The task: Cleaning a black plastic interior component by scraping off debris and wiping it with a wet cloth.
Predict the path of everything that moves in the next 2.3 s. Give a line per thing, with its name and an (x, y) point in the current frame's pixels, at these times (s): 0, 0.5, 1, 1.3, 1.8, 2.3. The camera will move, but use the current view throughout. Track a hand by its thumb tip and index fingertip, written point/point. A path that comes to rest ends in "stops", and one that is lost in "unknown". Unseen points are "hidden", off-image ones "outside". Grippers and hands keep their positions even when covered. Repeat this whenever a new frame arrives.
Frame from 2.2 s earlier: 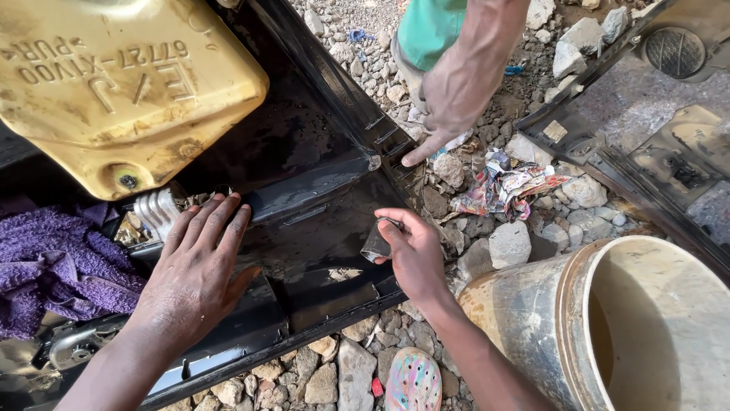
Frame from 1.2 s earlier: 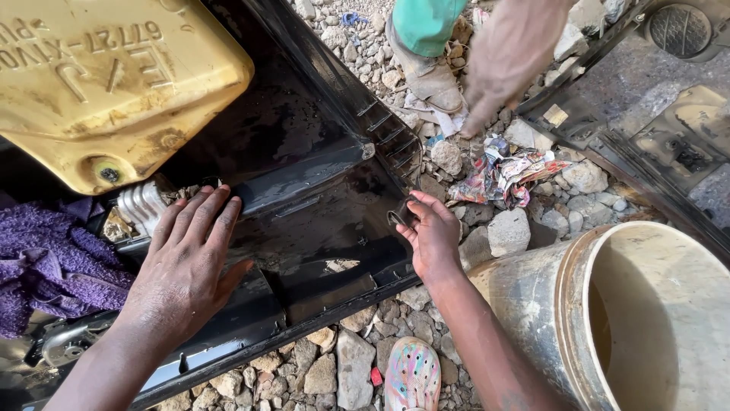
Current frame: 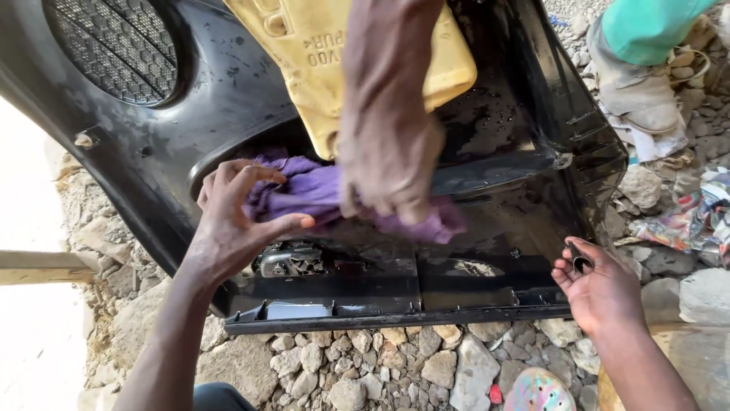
purple terry cloth: (325, 199) (325, 199) (399, 193) (412, 195) (448, 228) (518, 230)
small dark folded sandpaper piece: (578, 260) (568, 273) outside outside hidden hidden
left hand: (301, 225)/(279, 181) (354, 232)/(335, 167) (366, 217)/(360, 191) (352, 205)/(347, 185) (410, 249)/(401, 230) (455, 264)/(444, 249)
right hand: (574, 241)/(571, 241) (568, 254)/(565, 251) outside outside (547, 267)/(519, 260) (609, 222)/(608, 232)

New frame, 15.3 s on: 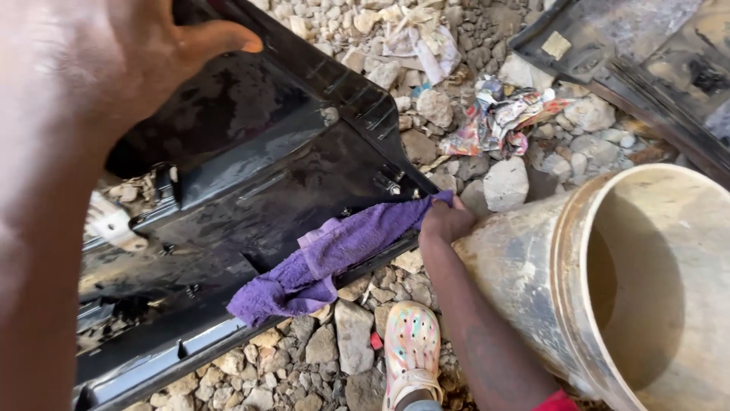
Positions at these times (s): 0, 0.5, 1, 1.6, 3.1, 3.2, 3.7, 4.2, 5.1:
purple terry cloth: (333, 253) (322, 257) (332, 258) (323, 256) (326, 256) (326, 257) (316, 263) (331, 255) (336, 252)
right hand: (439, 203)/(443, 191) (406, 213)/(417, 189) (420, 209)/(447, 200) (402, 221)/(413, 182) (389, 212)/(431, 200) (391, 209)/(443, 204) (372, 247)/(384, 223) (423, 209)/(449, 201) (442, 212)/(442, 207)

